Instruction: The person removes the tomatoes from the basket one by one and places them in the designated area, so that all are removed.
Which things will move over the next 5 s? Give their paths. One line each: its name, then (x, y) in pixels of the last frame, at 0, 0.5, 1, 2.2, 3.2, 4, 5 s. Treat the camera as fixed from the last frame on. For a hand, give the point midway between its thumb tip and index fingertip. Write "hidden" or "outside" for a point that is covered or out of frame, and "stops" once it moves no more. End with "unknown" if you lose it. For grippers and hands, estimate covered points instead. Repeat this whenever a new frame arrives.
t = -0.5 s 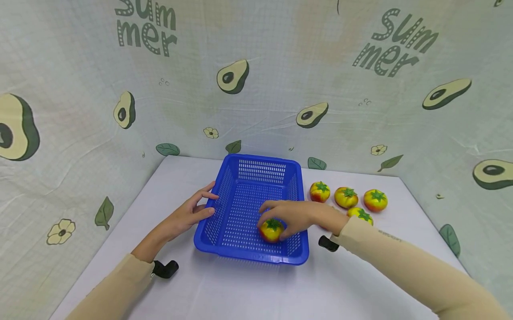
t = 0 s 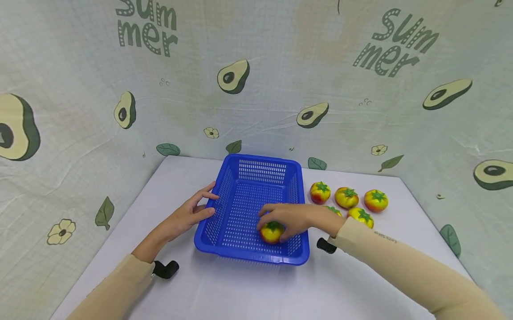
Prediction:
yellow-red tomato with green stem: (271, 232) (271, 232) (283, 210) (364, 199) (395, 211) (391, 222) (391, 224)
right hand: (269, 240) (268, 241) (281, 217) (365, 205) (397, 215) (393, 226) (392, 228)

